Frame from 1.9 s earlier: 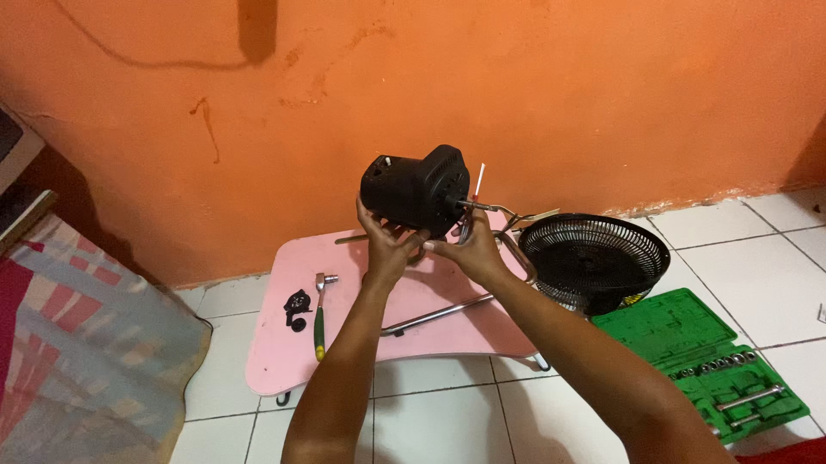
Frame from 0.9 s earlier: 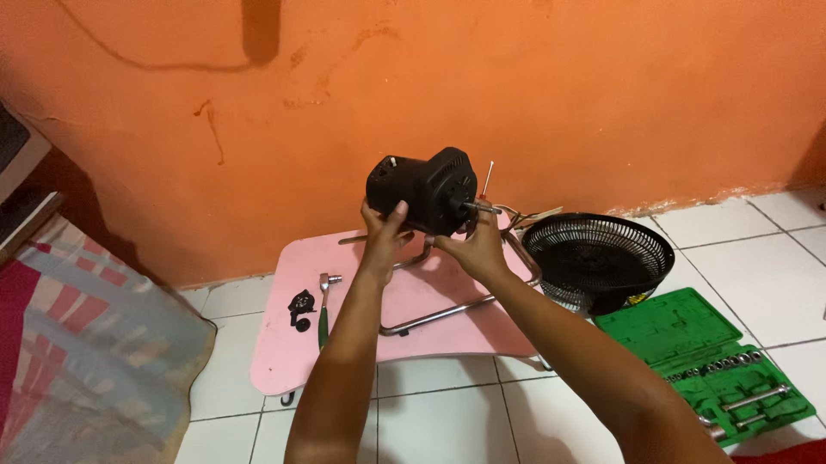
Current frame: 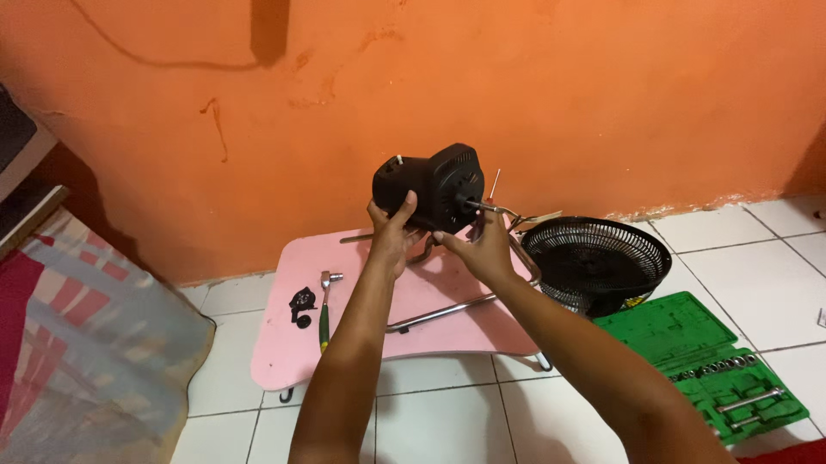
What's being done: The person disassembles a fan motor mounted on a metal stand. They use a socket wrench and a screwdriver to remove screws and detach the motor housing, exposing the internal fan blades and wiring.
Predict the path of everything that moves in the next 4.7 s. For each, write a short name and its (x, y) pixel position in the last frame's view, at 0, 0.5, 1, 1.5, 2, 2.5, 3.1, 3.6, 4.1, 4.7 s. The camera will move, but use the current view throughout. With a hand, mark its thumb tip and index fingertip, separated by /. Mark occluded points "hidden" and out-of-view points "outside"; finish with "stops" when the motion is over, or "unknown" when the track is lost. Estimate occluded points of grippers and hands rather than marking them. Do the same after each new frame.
red and black screwdriver: (489, 202) (479, 209) (475, 214) (490, 205) (484, 210) (482, 208) (482, 208) hidden hidden hidden
left hand: (411, 195)/(385, 191) (431, 233)/(364, 194) (438, 235)/(372, 193) (436, 234)/(372, 196) (436, 237)/(373, 195) (436, 237)/(372, 196) (438, 237)/(375, 198) (436, 241)/(414, 185) (440, 237)/(417, 179) (441, 240)/(432, 189)
right hand: (434, 238)/(456, 209) (439, 247)/(461, 217) (438, 244)/(457, 223) (437, 244)/(452, 218) (438, 248)/(457, 217) (431, 244)/(450, 221) (434, 242)/(455, 221) (454, 233)/(453, 222) (461, 216)/(457, 213) (456, 215)/(456, 215)

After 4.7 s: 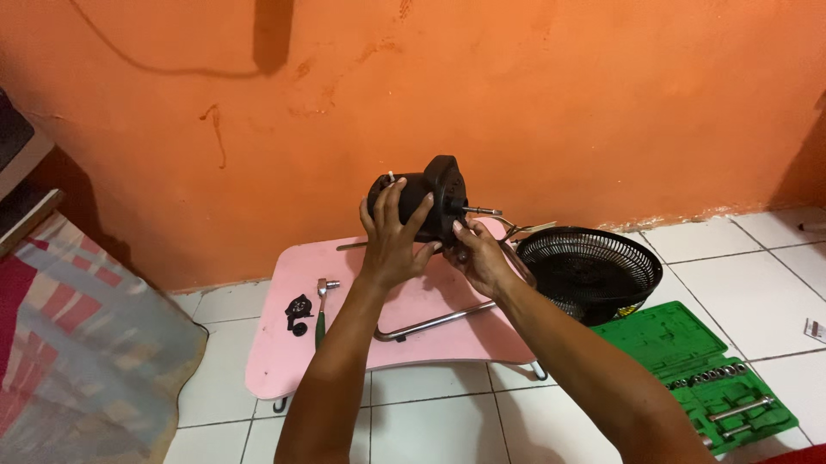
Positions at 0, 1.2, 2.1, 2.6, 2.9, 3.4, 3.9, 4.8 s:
left hand: (440, 247)/(433, 197) (429, 243)/(428, 201) (432, 245)/(420, 196) (429, 242)/(418, 196) (434, 245)/(404, 189) (436, 232)/(377, 186) stops
right hand: (455, 223)/(454, 223) (452, 224)/(453, 222) (437, 250)/(454, 226) (447, 257)/(464, 225) (439, 255)/(464, 215) (446, 248)/(466, 218) stops

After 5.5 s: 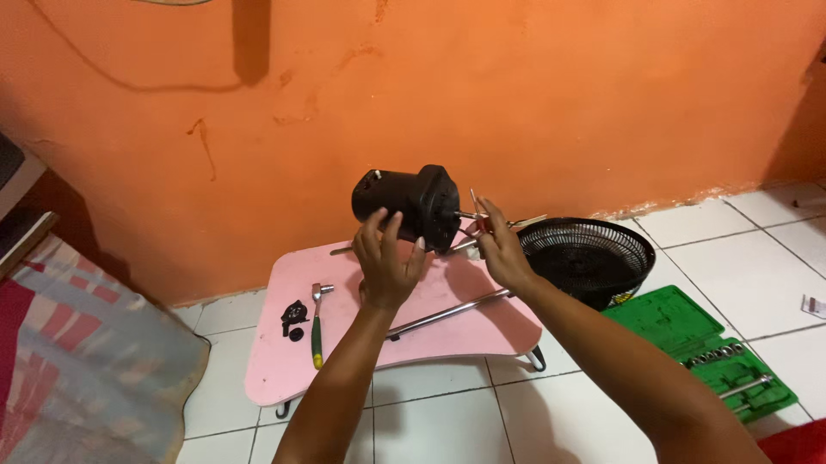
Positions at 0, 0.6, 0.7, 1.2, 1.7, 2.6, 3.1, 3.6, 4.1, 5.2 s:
black fan motor on metal stand: (395, 205) (389, 200) (389, 201) (385, 202) (384, 194) (377, 191) (371, 192) stops
black vented motor cover: (439, 209) (434, 202) (433, 203) (430, 206) (428, 199) (401, 206) (389, 206) stops
red and black screwdriver: (481, 222) (485, 226) (484, 228) (494, 240) (493, 247) (512, 254) (500, 249) (552, 204) (569, 218) (491, 248)
black power cord: (467, 235) (467, 235) (467, 235) (467, 235) (467, 235) (456, 235) (463, 250) (508, 247) (509, 251) (471, 260)
left hand: (419, 241)/(392, 213) (446, 251)/(416, 235) (447, 246)/(415, 238) (443, 250)/(416, 247) (434, 235)/(420, 230) (421, 236)/(421, 231) (411, 241)/(414, 236) (406, 245)/(411, 238) (421, 240)/(413, 238) (463, 254)/(465, 249)
right hand: (482, 232)/(479, 200) (475, 234)/(479, 226) (473, 236)/(477, 229) (491, 249)/(493, 242) (490, 259)/(490, 249) (505, 255)/(509, 256) (497, 239)/(494, 240) (536, 209)/(535, 201) (553, 219)/(553, 222) (494, 255)/(497, 252)

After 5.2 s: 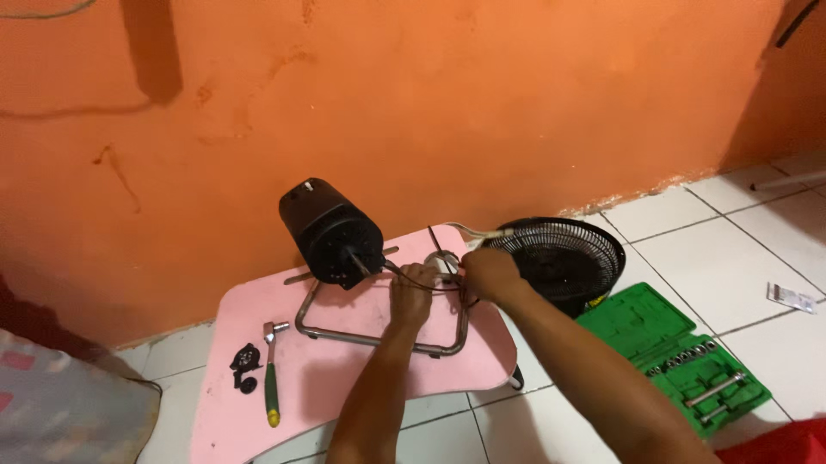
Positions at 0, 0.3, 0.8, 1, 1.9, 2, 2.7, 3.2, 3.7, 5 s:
black fan motor on metal stand: (325, 227) (322, 227) (311, 236) (312, 236) (310, 233) (312, 234) (311, 227) (307, 239) (320, 223) (323, 235)
red and black screwdriver: (462, 271) (449, 271) (492, 277) (486, 286) (587, 217) (584, 215) (529, 207) (570, 196) (695, 162) (417, 243)
black power cord: (441, 287) (434, 286) (461, 290) (461, 291) (522, 228) (521, 227) (498, 243) (511, 233) (621, 164) (400, 271)
left hand: (432, 280)/(434, 274) (435, 277)/(433, 272) (427, 275)/(429, 266) (426, 275)/(430, 264) (425, 274)/(428, 263) (427, 275)/(428, 263) (426, 274)/(428, 260) (426, 271)/(426, 262) (422, 277)/(427, 267) (318, 259)/(300, 242)
right hand: (466, 278)/(470, 274) (442, 287)/(457, 285) (492, 299)/(482, 300) (483, 301)/(480, 303) (574, 220)/(566, 223) (574, 219)/(566, 222) (527, 221)/(521, 229) (562, 212)/(556, 212) (690, 145)/(685, 134) (404, 253)/(392, 235)

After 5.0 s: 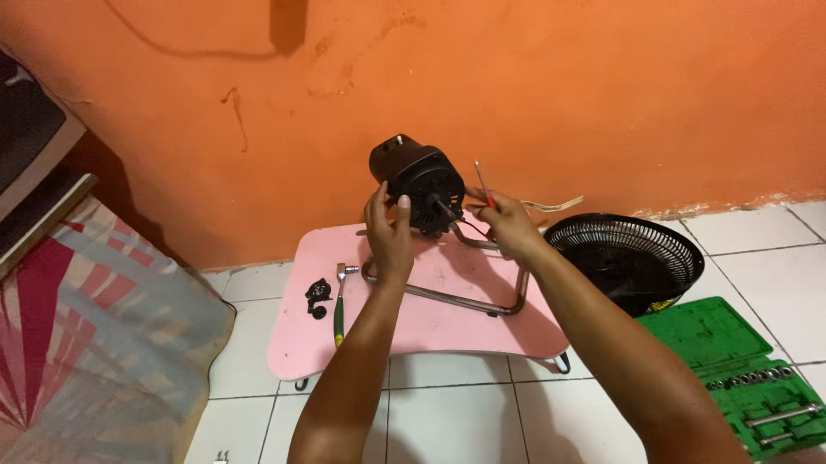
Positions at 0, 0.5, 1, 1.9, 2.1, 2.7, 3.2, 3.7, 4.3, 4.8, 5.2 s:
red and black screwdriver: (490, 202) (483, 207) (487, 203) (490, 198) (492, 197) (502, 195) (491, 209) (481, 216) (477, 228) (484, 215) (488, 204)
black power cord: (472, 224) (467, 221) (569, 397) stops
left hand: (402, 201)/(385, 186) (385, 182)/(384, 178) (400, 182)/(394, 190) (419, 201)/(419, 198) (439, 211)/(433, 206) (411, 193)/(401, 183) (401, 200)/(393, 181) (383, 191)/(378, 180) (379, 186)/(379, 176) (394, 188)/(396, 186) (428, 202)/(426, 200)
right hand: (478, 209)/(468, 193) (470, 214)/(461, 199) (470, 205)/(463, 193) (473, 198)/(466, 193) (474, 194)/(469, 192) (489, 199)/(477, 193) (483, 210)/(476, 204) (462, 218)/(461, 207) (455, 229)/(461, 220) (462, 217)/(464, 203) (473, 198)/(466, 191)

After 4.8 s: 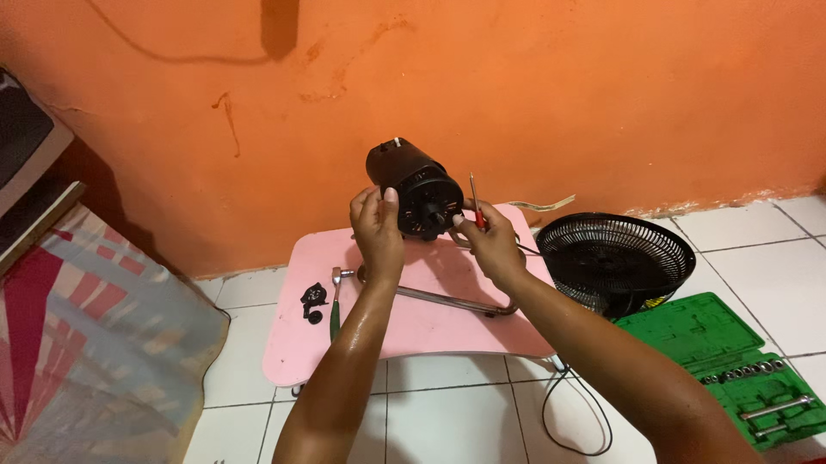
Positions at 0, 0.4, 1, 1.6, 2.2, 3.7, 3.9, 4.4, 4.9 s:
black vented motor cover: (429, 204) (438, 196) (483, 228) (469, 236) (477, 238) (483, 235) stops
red and black screwdriver: (480, 218) (484, 206) (510, 199) (515, 208) (504, 207) (459, 176) (455, 180) (455, 185) (462, 182)
left hand: (390, 192)/(392, 190) (424, 206)/(422, 204) (488, 262)/(483, 244) (437, 233)/(437, 234) (461, 235)/(445, 226) (458, 230)/(446, 220) stops
right hand: (458, 219)/(460, 206) (468, 201)/(462, 194) (509, 199)/(486, 188) (512, 208)/(502, 203) (512, 203)/(502, 201) (457, 159)/(467, 150) (444, 165)/(473, 158) (449, 175)/(460, 161) (451, 168)/(476, 158)

